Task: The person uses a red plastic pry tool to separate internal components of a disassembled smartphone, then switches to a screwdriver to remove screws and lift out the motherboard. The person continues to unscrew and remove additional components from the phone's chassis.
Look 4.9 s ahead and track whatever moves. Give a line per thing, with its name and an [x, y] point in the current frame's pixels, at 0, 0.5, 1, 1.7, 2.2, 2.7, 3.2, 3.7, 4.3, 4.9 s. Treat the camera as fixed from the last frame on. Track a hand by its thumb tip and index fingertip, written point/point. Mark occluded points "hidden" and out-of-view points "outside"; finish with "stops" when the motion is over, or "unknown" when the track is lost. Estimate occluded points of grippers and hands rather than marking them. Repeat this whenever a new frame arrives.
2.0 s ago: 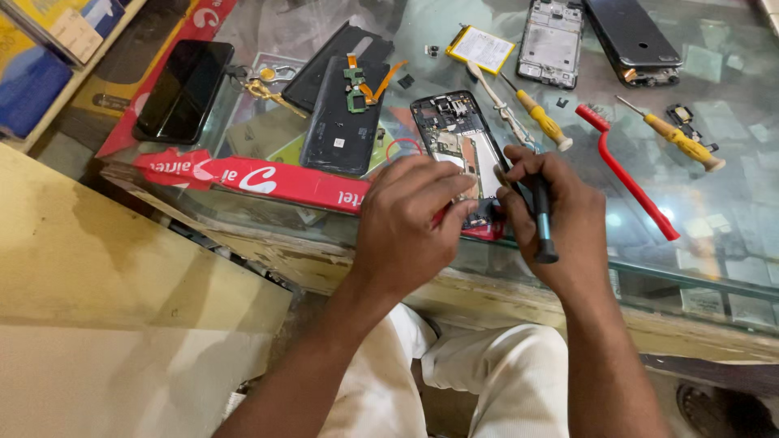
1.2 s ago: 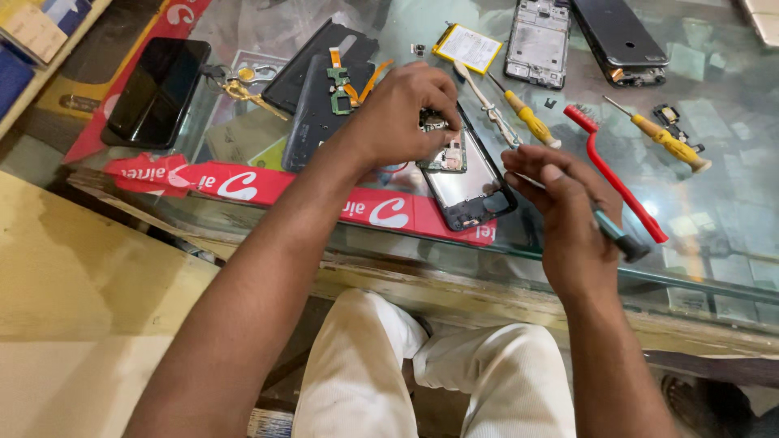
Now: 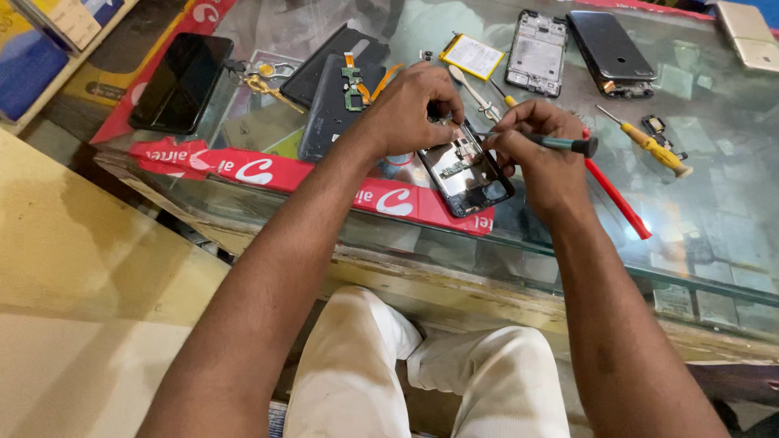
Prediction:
black and teal precision screwdriver: [548, 142] [547, 141] [538, 144] [536, 143] [543, 141] [549, 142] [543, 145] [537, 144] [527, 145] [530, 146]
right hand: [497, 133]/[502, 128] [496, 141]/[503, 146] [489, 142]/[493, 138] [492, 137]/[497, 137] [501, 130]/[502, 127] [497, 147]/[503, 151] [491, 151]/[501, 152] [488, 143]/[496, 137] [483, 140]/[492, 138] [481, 142]/[490, 140]

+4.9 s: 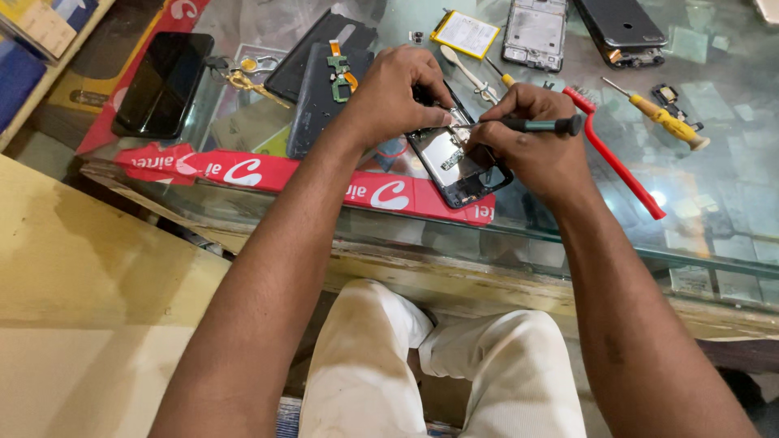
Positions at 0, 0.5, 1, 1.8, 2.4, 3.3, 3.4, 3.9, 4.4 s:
right hand: [480, 125]/[489, 122] [490, 117]/[496, 119] [488, 118]/[496, 120] [491, 120]/[498, 123] [488, 122]/[497, 124] [486, 118]/[495, 120] [483, 121]/[494, 123] [483, 121]/[496, 122] [491, 113]/[500, 117]

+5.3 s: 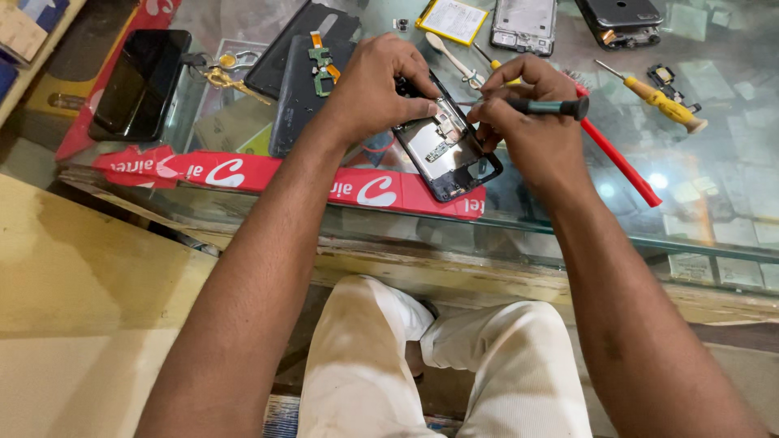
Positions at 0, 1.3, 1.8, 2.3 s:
right hand: [484, 103]/[489, 95] [486, 110]/[494, 111] stops

